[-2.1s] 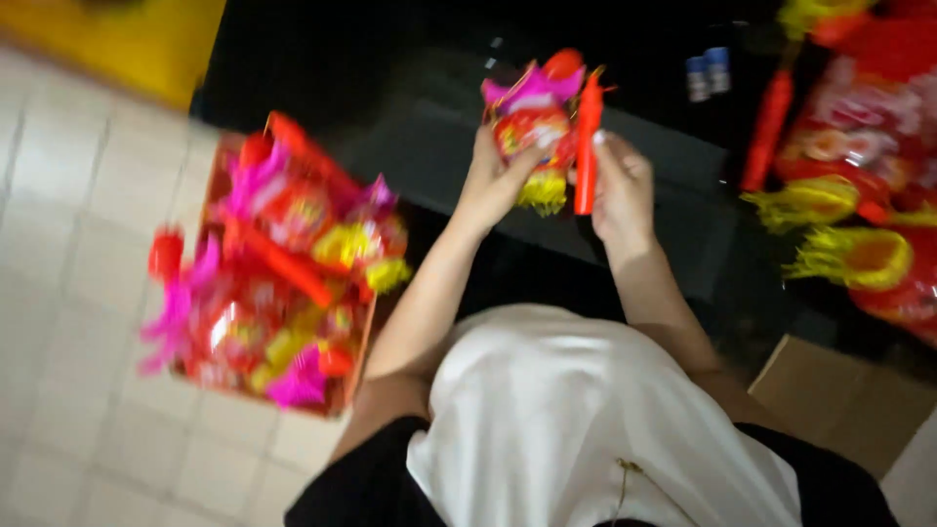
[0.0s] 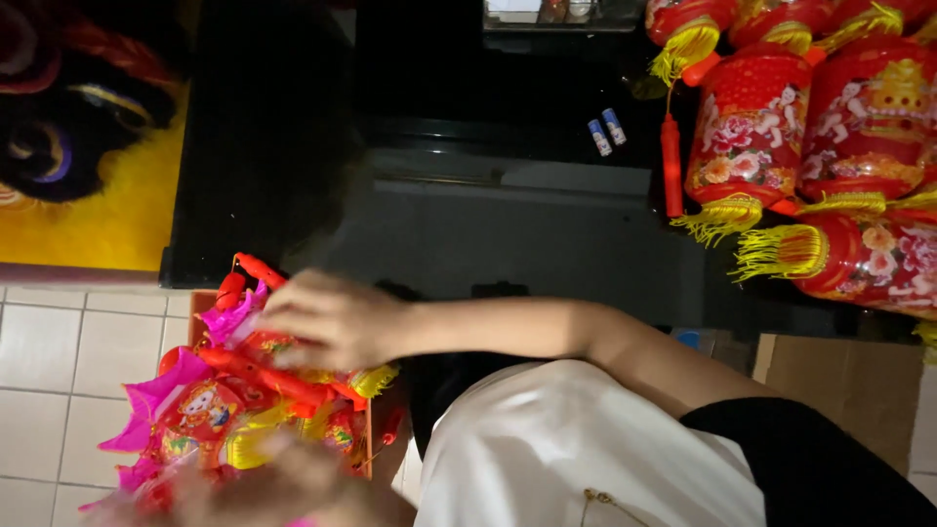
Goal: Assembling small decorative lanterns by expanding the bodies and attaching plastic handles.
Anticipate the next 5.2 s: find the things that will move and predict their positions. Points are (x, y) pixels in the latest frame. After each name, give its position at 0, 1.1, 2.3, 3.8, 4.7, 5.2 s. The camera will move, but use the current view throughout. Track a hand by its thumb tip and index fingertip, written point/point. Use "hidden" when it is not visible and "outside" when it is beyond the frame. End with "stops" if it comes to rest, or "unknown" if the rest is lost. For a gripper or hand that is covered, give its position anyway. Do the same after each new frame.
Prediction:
small red lantern with pink roof: hidden outside (402, 29) (532, 258) (511, 164) (509, 164)
red plastic lantern handle: hidden outside (368, 101) (622, 162) (599, 153) (593, 148)
right hand: (283, 361)/(257, 324) (557, 112)/(581, 80) (535, 134)/(579, 67) (600, 182)/(608, 151) (604, 144)/(603, 125) (587, 153)/(582, 141)

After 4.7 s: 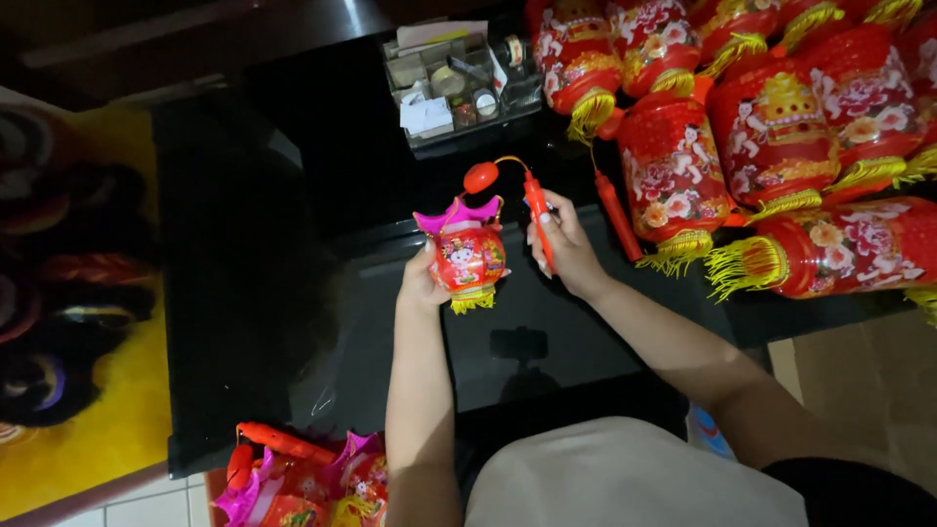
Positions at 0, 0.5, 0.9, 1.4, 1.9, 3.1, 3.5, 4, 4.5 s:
small red lantern with pink roof: (467, 256) (467, 254) (469, 253) (468, 251) (473, 250) (507, 272) (541, 314) (449, 263) (395, 264)
red plastic lantern handle: (540, 225) (534, 221) (543, 220) (538, 228) (537, 256) (557, 250) (593, 272) (559, 239) (545, 236)
left hand: (432, 232)/(474, 218) (435, 234)/(467, 226) (440, 233)/(469, 224) (441, 232)/(464, 221) (451, 242)/(463, 219) (522, 292)/(497, 237) (541, 313)/(546, 337) (491, 287)/(446, 244) (535, 244)/(510, 239)
right hand: (543, 213)/(537, 195) (532, 224)/(525, 213) (540, 218)/(524, 226) (538, 224)/(526, 243) (528, 234)/(524, 243) (542, 252)/(537, 237) (593, 289)/(586, 275) (553, 223)/(543, 247) (540, 228)/(520, 228)

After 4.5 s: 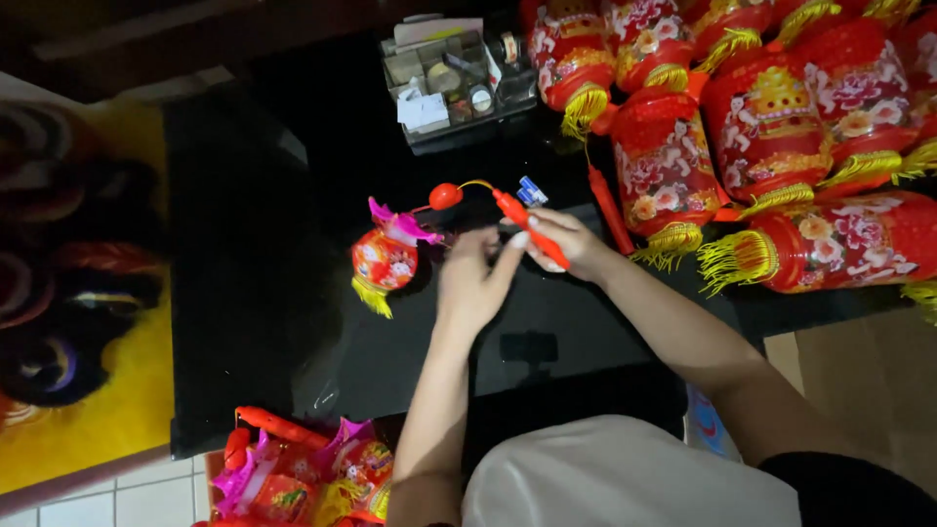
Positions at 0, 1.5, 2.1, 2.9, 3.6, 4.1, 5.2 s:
red plastic lantern handle: (533, 230) (511, 217) (509, 215) (509, 213) (508, 213) (509, 213) (481, 212)
left hand: (519, 236)/(497, 232) (477, 210)/(477, 194) (473, 209)/(473, 194) (474, 208)/(472, 194) (470, 205)/(468, 191) (468, 203)/(467, 192) (470, 204)/(461, 205)
right hand: (530, 221)/(510, 222) (522, 232)/(528, 224) (524, 227)/(528, 213) (524, 221)/(520, 207) (527, 226)/(521, 201) (525, 225)/(527, 215) (505, 216)/(516, 165)

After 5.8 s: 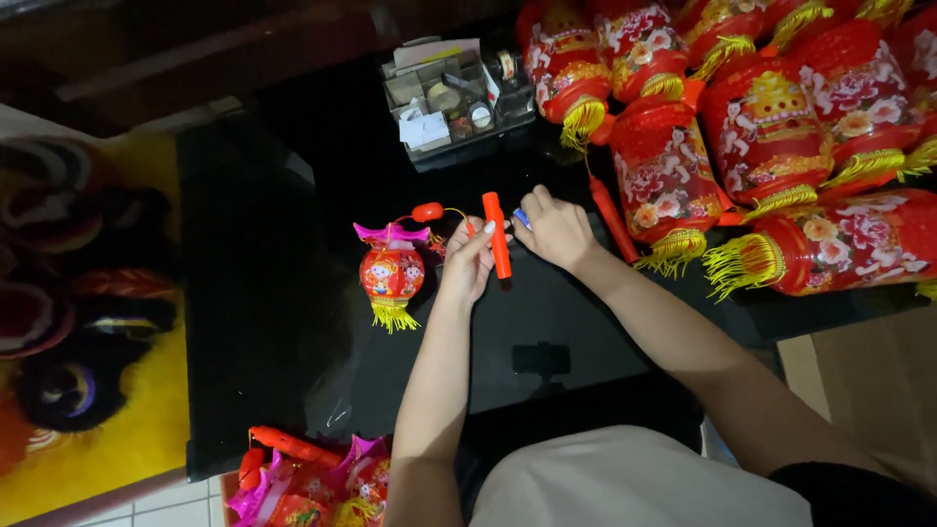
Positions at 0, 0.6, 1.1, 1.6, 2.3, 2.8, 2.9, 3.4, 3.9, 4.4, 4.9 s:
red plastic lantern handle: (498, 234) (502, 238) (496, 239) (502, 245) (504, 260) (504, 255) (502, 252) (502, 251) (512, 257) (506, 250) (505, 232)
blue and white battery: (523, 218) (531, 215) (538, 212) (531, 205) (545, 228) hidden hidden hidden hidden hidden hidden
blue and white battery: hidden hidden hidden hidden hidden hidden hidden (548, 208) (542, 210) (516, 209) (477, 214)
left hand: (491, 224)/(481, 227) (497, 226)/(488, 230) (499, 226)/(489, 233) (511, 233)/(493, 242) (517, 263)/(489, 254) (514, 253)/(490, 250) (511, 249)/(487, 248) (516, 248)/(490, 249) (526, 263)/(496, 256) (516, 248)/(491, 250) (505, 226)/(484, 239)
right hand: (509, 221)/(529, 212) (520, 224)/(524, 215) (530, 214)/(530, 203) (538, 211)/(523, 191) (540, 231)/(530, 222) (534, 215)/(527, 208) (535, 214)/(519, 210) (535, 211)/(530, 193) (538, 204)/(538, 184) (521, 226)/(514, 198) (511, 253)/(506, 216)

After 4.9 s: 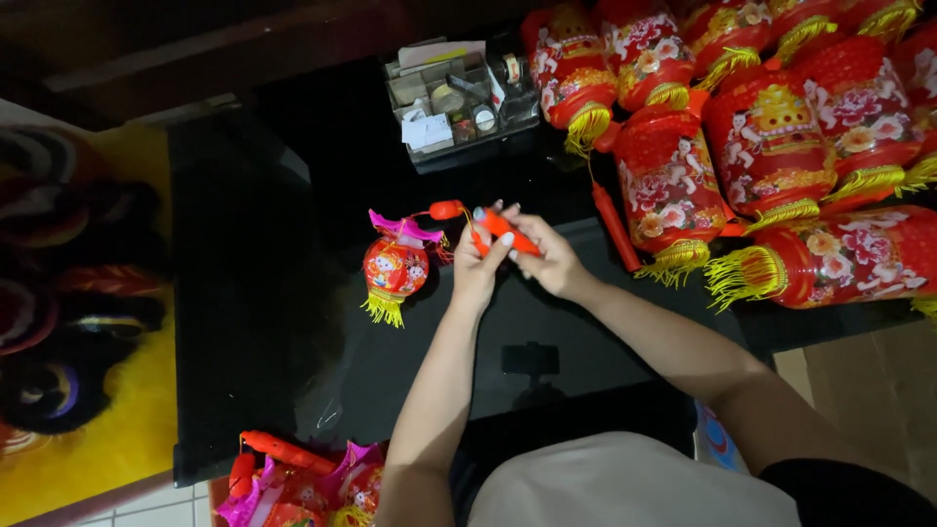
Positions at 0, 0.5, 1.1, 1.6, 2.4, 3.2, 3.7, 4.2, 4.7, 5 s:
red plastic lantern handle: (508, 234) (504, 240) (505, 239) (509, 231) (513, 245) (515, 235) (526, 255) (525, 256) (529, 255) (533, 254)
left hand: (509, 228)/(488, 240) (462, 219)/(458, 218) (476, 220)/(471, 203) (489, 223)/(481, 200) (495, 230)/(488, 206) (501, 231)/(491, 210) (501, 235)/(498, 208) (503, 247)/(501, 215) (510, 245)/(508, 217) (513, 245)/(514, 211)
right hand: (512, 255)/(508, 217) (506, 255)/(499, 230) (509, 248)/(499, 233) (514, 244)/(514, 226) (517, 237)/(506, 239) (515, 245)/(513, 230) (513, 251)/(509, 243) (523, 242)/(506, 247) (527, 238)/(507, 243) (532, 231)/(514, 250)

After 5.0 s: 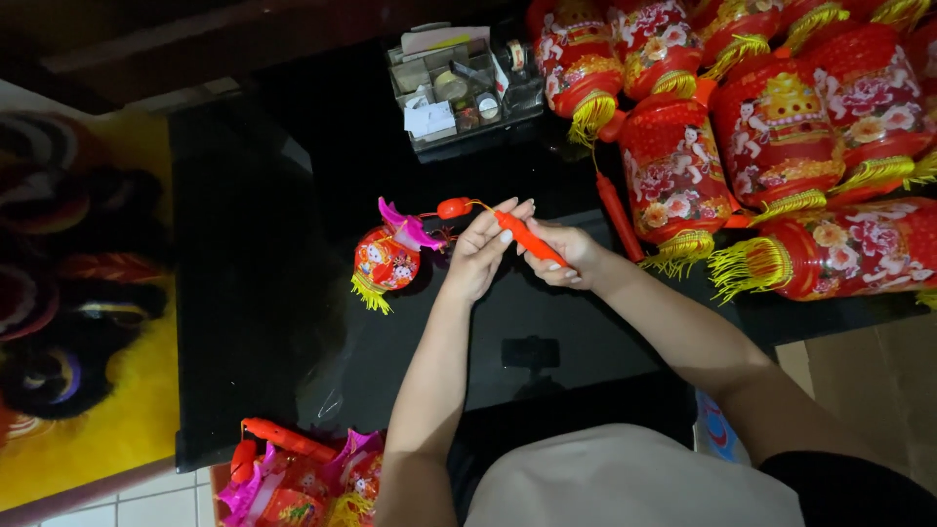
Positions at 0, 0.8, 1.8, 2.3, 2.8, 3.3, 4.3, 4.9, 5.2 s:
small red lantern with pink roof: (387, 256) (417, 250) (490, 249) (521, 296) (523, 310) (479, 295) (408, 414) outside outside
red plastic lantern handle: (533, 243) (548, 231) (537, 237) (570, 252) (600, 274) (549, 276) hidden outside outside
left hand: (513, 233)/(515, 199) (428, 245)/(375, 203) (508, 286)/(498, 238) (532, 324)/(520, 296) (543, 349)/(507, 264) (488, 292)/(476, 299) (439, 410)/(382, 397) outside outside
right hand: (532, 221)/(515, 240) (538, 220)/(531, 230) (525, 241)/(526, 232) (570, 301)/(559, 273) (578, 284)/(581, 256) (541, 255)/(526, 261) (455, 366)/(428, 320) outside outside

